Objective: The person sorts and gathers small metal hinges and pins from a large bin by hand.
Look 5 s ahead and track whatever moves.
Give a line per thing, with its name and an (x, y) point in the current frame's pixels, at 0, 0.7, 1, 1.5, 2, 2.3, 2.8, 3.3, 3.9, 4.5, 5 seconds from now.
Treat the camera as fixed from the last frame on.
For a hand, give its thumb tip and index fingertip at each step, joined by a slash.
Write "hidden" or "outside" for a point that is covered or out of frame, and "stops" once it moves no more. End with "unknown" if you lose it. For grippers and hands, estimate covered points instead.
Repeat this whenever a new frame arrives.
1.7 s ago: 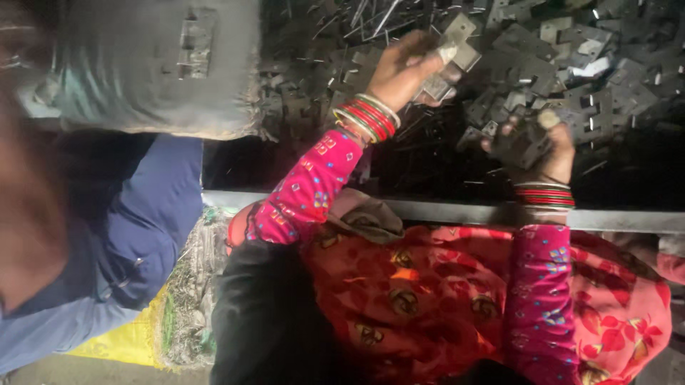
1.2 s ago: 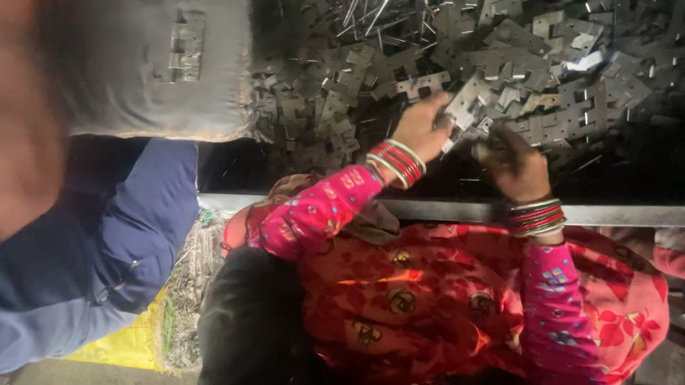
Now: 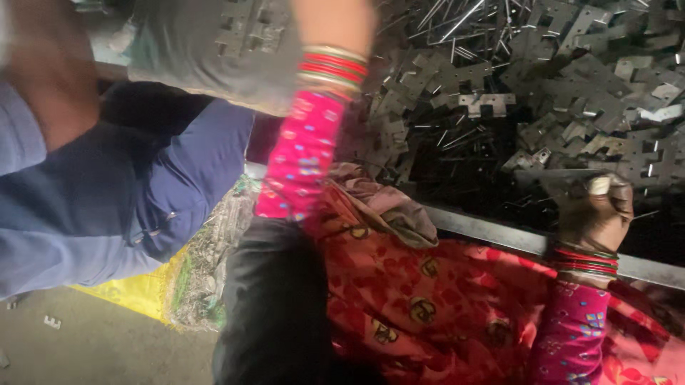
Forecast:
notched metal hinge leaf: hidden (453, 98) (478, 59) (510, 60) (503, 77) (399, 55) (258, 25) hidden hidden hidden hidden
notched metal hinge leaf: (573, 184) (530, 155) (442, 150) (588, 177) (452, 113) (380, 79) (271, 28) hidden hidden hidden hidden
notched metal hinge leaf: hidden hidden hidden hidden hidden hidden hidden hidden (501, 48) (527, 169) (369, 98)
notched metal hinge leaf: hidden hidden hidden hidden hidden hidden (579, 152) (634, 197) (473, 150) (530, 189) (389, 116)
right hand: (603, 183)/(604, 178) (513, 150)/(515, 155) (450, 158)/(448, 150) (603, 160)/(595, 161) (535, 162)/(546, 154) (555, 175)/(589, 166) (557, 168)/(583, 170) outside/(654, 169) (481, 172)/(472, 157) (555, 166)/(539, 162) (523, 207)/(524, 192)

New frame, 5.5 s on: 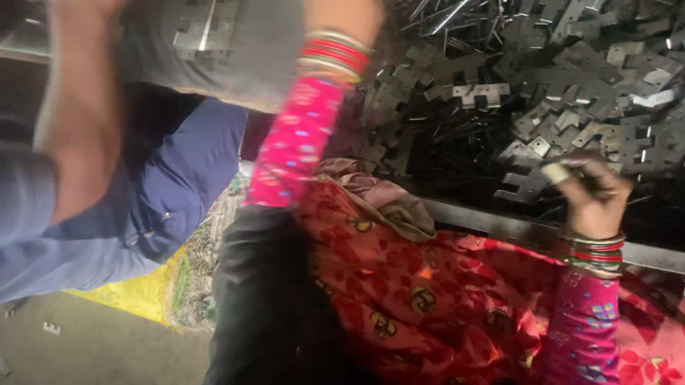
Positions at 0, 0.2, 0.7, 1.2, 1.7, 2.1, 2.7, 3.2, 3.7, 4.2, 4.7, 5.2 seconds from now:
notched metal hinge leaf: (482, 93) (482, 93) (485, 78) (494, 65) (501, 142) (392, 90) (248, 23) hidden hidden hidden hidden hidden
notched metal hinge leaf: (527, 184) (648, 193) (519, 152) (592, 153) (502, 160) (413, 110) (262, 27) hidden hidden hidden hidden hidden
notched metal hinge leaf: hidden hidden hidden hidden hidden hidden hidden (455, 125) (510, 110) (490, 64) (524, 146) hidden
notched metal hinge leaf: hidden hidden hidden hidden hidden hidden hidden hidden (684, 183) (472, 103) (528, 158) hidden
left hand: (401, 18)/(396, 21) (470, 86)/(467, 86) (478, 75)/(477, 59) (478, 47)/(474, 25) (497, 154)/(498, 129) (301, 18)/(297, 11) (426, 102)/(416, 103) (443, 120)/(431, 116) (490, 47)/(507, 84) (471, 62)/(473, 48) (517, 154)/(524, 122) unknown
right hand: (558, 173)/(561, 165) outside/(669, 163) (500, 158)/(513, 144) (570, 152)/(579, 145) (530, 143)/(500, 131) (528, 203)/(538, 185) (529, 205)/(532, 180) (524, 201)/(533, 175) outside/(683, 149) (473, 115)/(477, 102) (545, 138)/(528, 126) (510, 160)/(518, 139)

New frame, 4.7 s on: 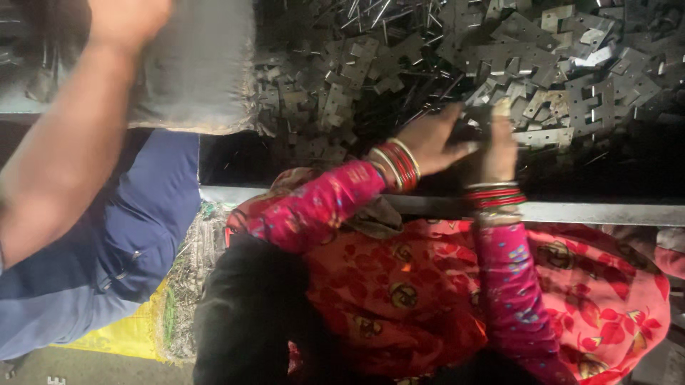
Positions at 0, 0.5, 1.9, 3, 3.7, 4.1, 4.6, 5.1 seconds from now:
notched metal hinge leaf: (467, 130) hidden (167, 54) hidden hidden hidden hidden hidden
notched metal hinge leaf: (479, 139) hidden (184, 55) hidden hidden hidden hidden hidden
notched metal hinge leaf: hidden hidden (413, 131) (350, 21) hidden hidden hidden hidden
notched metal hinge leaf: hidden hidden hidden (481, 124) (549, 121) (483, 123) (399, 142) (507, 128)
right hand: (495, 117)/(478, 107) (472, 142)/(475, 120) (410, 132)/(410, 120) (464, 125)/(474, 111) (578, 110)/(575, 99) (456, 126)/(461, 116) (402, 147)/(408, 139) (524, 118)/(518, 115)

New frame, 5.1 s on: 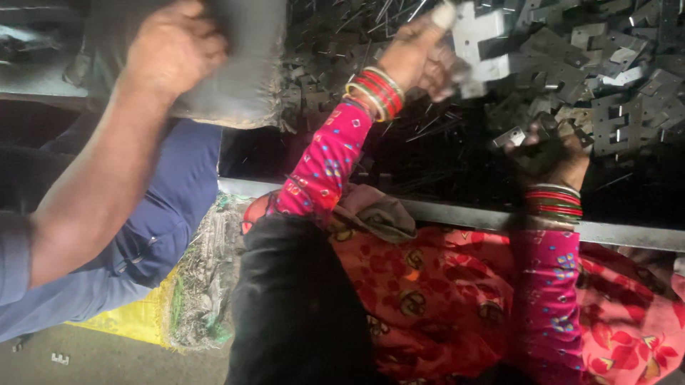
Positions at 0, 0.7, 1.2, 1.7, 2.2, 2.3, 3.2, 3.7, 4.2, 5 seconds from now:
notched metal hinge leaf: (476, 48) (337, 18) (197, 40) (197, 40) hidden hidden hidden hidden hidden hidden
notched metal hinge leaf: (530, 141) (343, 82) (214, 41) (214, 41) hidden hidden hidden hidden hidden hidden
notched metal hinge leaf: hidden hidden hidden hidden (428, 85) (435, 63) (203, 18) (202, 41) hidden hidden
notched metal hinge leaf: hidden hidden (509, 137) (542, 143) (441, 140) (483, 125) (317, 73) (217, 42) hidden hidden
notched metal hinge leaf: hidden hidden hidden hidden hidden hidden hidden (537, 154) (476, 130) (521, 150)
left hand: (445, 20)/(450, 18) (343, 45)/(341, 45) (335, 40)/(332, 39) (356, 95)/(355, 97) (424, 71)/(417, 53) (440, 49)/(432, 39) (215, 39)/(201, 39) (378, 78)/(374, 79) (385, 90)/(378, 90) (430, 73)/(431, 53)
right hand: (549, 132)/(542, 129) (493, 147)/(510, 126) (510, 152)/(519, 126) (565, 124)/(548, 118) (430, 142)/(437, 131) (469, 132)/(470, 125) (563, 160)/(578, 145) (572, 159)/(578, 149) (467, 135)/(467, 128) (520, 132)/(515, 124)

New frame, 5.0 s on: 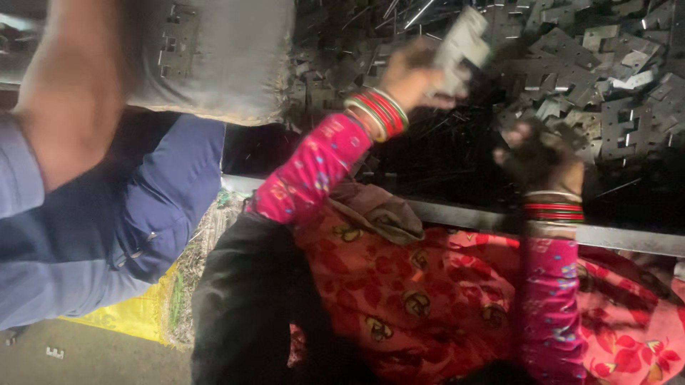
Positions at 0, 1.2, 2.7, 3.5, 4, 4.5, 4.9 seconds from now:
notched metal hinge leaf: (460, 53) (211, 41) hidden hidden hidden hidden hidden
notched metal hinge leaf: (533, 155) (225, 42) hidden hidden hidden hidden hidden
notched metal hinge leaf: hidden hidden (491, 106) (198, 33) (211, 30) stops
notched metal hinge leaf: hidden hidden (506, 150) (334, 77) (227, 32) stops
notched metal hinge leaf: hidden hidden hidden hidden hidden (436, 74) (419, 13)
notched metal hinge leaf: hidden hidden hidden hidden (555, 109) (533, 120) (498, 103)
left hand: (444, 74)/(445, 53) (378, 28)/(378, 29) (495, 128)/(484, 103) (230, 33)/(228, 36) (404, 80)/(405, 78) (426, 83)/(419, 77) (427, 12)/outside
right hand: (534, 137)/(528, 128) (520, 154)/(549, 131) (532, 122)/(513, 120) (497, 136)/(526, 116) (558, 131)/(564, 130) (517, 108)/(516, 109) (494, 109)/(495, 107)

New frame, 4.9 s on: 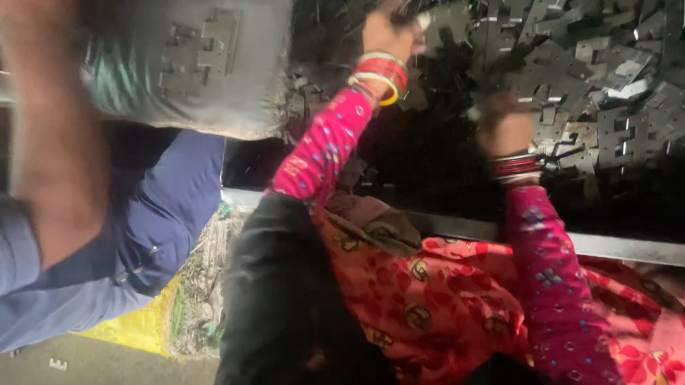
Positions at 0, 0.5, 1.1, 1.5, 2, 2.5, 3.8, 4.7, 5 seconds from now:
notched metal hinge leaf: (412, 21) (495, 94) hidden hidden hidden hidden hidden hidden hidden
notched metal hinge leaf: (492, 107) (514, 153) hidden hidden hidden hidden hidden hidden hidden
notched metal hinge leaf: hidden hidden hidden hidden hidden (431, 58) (492, 125) hidden hidden
notched metal hinge leaf: hidden hidden hidden (521, 126) (602, 163) (465, 104) (511, 147) hidden hidden
notched metal hinge leaf: hidden hidden hidden hidden hidden hidden hidden (558, 86) (566, 131)
left hand: (420, 21)/(413, 4) (494, 123)/(486, 95) (298, 40)/(293, 29) (263, 20)/(265, 30) (409, 91)/(412, 78) (420, 67)/(416, 62) (496, 141)/(482, 103) (363, 27)/(364, 32) (396, 96)/(397, 96)
right hand: (488, 114)/(489, 111) (501, 148)/(517, 134) (504, 145)/(515, 117) (504, 139)/(531, 114) (654, 148)/(623, 143) (446, 107)/(458, 108) (529, 130)/(508, 148) (538, 108)/(562, 92) (596, 142)/(607, 132)

